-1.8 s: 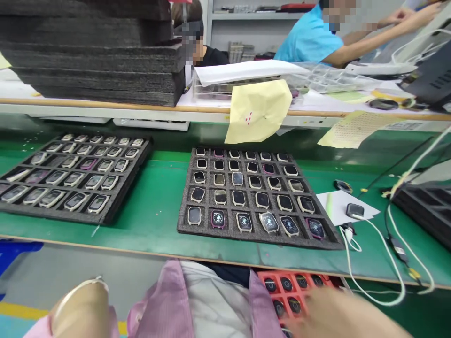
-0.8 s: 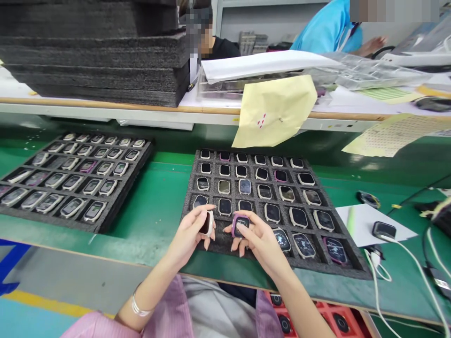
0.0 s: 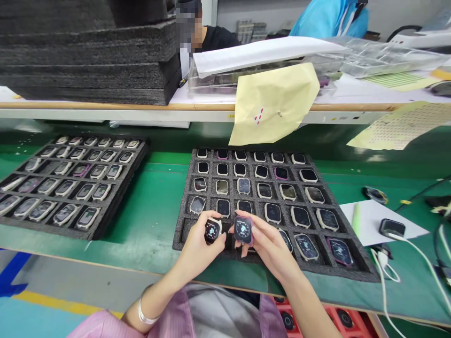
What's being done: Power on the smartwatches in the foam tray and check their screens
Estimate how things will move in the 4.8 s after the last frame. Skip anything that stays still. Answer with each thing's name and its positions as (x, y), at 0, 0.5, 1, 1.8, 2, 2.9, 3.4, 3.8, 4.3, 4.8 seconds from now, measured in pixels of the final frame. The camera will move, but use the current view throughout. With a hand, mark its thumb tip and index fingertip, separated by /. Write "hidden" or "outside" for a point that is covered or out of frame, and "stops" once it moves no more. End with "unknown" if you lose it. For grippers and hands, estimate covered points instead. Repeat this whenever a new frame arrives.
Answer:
silver smartwatch: (213, 230) (211, 233) (210, 232) (209, 234) (208, 234) (210, 236) (211, 238) (204, 236) (205, 230) (203, 236)
purple smartwatch: (243, 230) (238, 235) (239, 236) (238, 237) (239, 239) (247, 236) (244, 237) (241, 236) (224, 240) (224, 240)
left hand: (222, 235)/(220, 219) (223, 236)/(221, 224) (223, 237)/(222, 222) (222, 237)/(221, 223) (221, 238)/(222, 223) (210, 229)/(218, 214) (213, 236)/(219, 215) (208, 234)/(212, 214) (213, 228)/(212, 210) (218, 237)/(215, 220)
right hand: (250, 227)/(238, 211) (243, 237)/(236, 218) (245, 240)/(238, 219) (246, 240)/(238, 220) (245, 241)/(238, 221) (251, 235)/(241, 214) (250, 236)/(241, 214) (237, 248)/(239, 213) (245, 237)/(244, 230) (253, 234)/(251, 233)

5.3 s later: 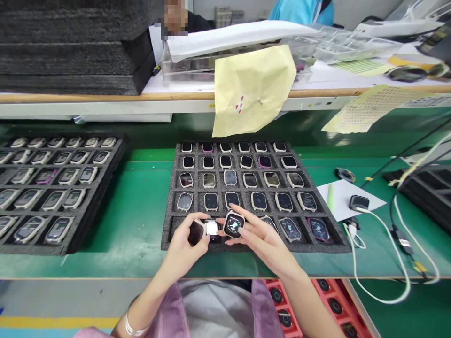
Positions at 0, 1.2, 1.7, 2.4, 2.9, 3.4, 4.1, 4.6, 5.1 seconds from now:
silver smartwatch: (197, 232) hidden (203, 241) (205, 232) (205, 230) (206, 230) (199, 228) (193, 225) (178, 228)
silver smartwatch: (234, 224) (249, 243) (249, 240) (241, 229) (236, 227) (237, 228) (236, 223) (241, 225) (242, 224)
right hand: (240, 229)/(231, 204) (254, 252)/(234, 222) (253, 248)/(236, 219) (247, 230)/(234, 209) (241, 225)/(231, 204) (237, 227)/(231, 206) (246, 230)/(240, 199) (245, 229)/(237, 210) (247, 220)/(235, 207)

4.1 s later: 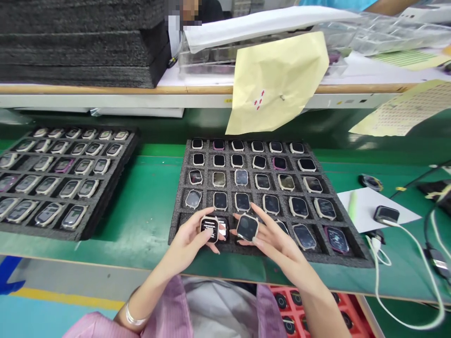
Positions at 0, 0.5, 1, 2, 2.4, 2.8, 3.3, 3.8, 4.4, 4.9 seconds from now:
silver smartwatch: (209, 229) (202, 225) (187, 226) stops
silver smartwatch: (247, 227) (253, 229) (254, 228) (246, 226) (244, 227) (245, 233) (247, 234) (248, 236) (246, 233) (246, 230)
silver smartwatch: (193, 198) (193, 198) (194, 199) (208, 224) (213, 227) (210, 231) (205, 231) (205, 229) (208, 228) (212, 228)
left hand: (214, 226)/(216, 207) (209, 236)/(204, 204) (196, 208)/(193, 199) (220, 228)/(219, 208) (221, 233)/(223, 211) (219, 235)/(223, 215) (218, 233)/(216, 214) (218, 231)/(215, 211) (224, 231)/(217, 206) (214, 229)/(219, 206)
right hand: (258, 235)/(253, 202) (258, 235)/(250, 213) (260, 225)/(247, 210) (253, 222)/(240, 206) (250, 225)/(240, 210) (249, 232)/(239, 216) (252, 235)/(240, 216) (249, 237)/(240, 217) (254, 232)/(240, 214) (254, 229)/(243, 209)

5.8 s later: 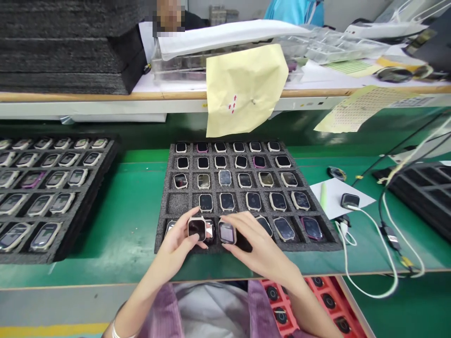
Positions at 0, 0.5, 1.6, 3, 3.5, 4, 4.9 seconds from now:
silver smartwatch: (197, 229) (198, 232) (197, 234) (196, 240) (190, 236) (187, 231) (203, 234)
silver smartwatch: (264, 225) (259, 232) (238, 235) (235, 241) (239, 236) stops
left hand: (201, 230)/(201, 206) (210, 235)/(204, 208) (208, 233)/(206, 208) (209, 239)/(205, 213) (203, 234)/(198, 213) (198, 233)/(195, 213) (202, 234)/(206, 212)
right hand: (228, 243)/(220, 216) (257, 228)/(254, 212) (234, 227)/(235, 225) (241, 245)/(230, 221) (243, 239)/(233, 216) (243, 241)/(233, 215) (243, 233)/(235, 205)

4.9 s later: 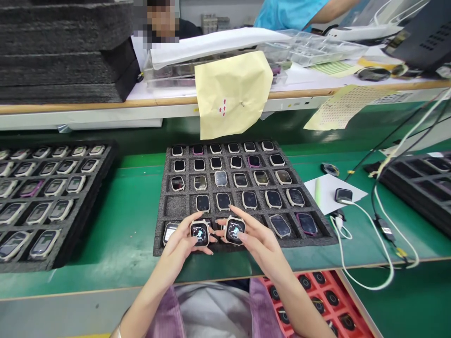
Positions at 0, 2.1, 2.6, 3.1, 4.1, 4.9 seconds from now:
silver smartwatch: (199, 234) hidden hidden (198, 224) (202, 235) (202, 232)
silver smartwatch: (235, 231) hidden hidden (232, 231) (232, 231) (253, 225)

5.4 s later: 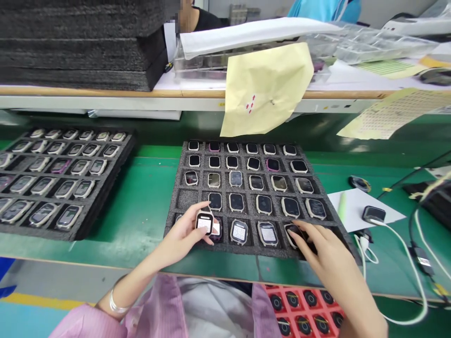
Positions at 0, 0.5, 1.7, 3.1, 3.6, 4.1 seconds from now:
silver smartwatch: (204, 223) (189, 201) hidden (182, 193) stops
silver smartwatch: (294, 236) (294, 242) (292, 217) hidden hidden hidden
silver smartwatch: (215, 201) (215, 201) (227, 193) hidden hidden (227, 199)
left hand: (209, 224)/(211, 202) (194, 207)/(197, 188) (236, 184)/(238, 185) unknown
right hand: (296, 233)/(292, 222) (288, 237)/(290, 232) (302, 217)/(285, 200) unknown

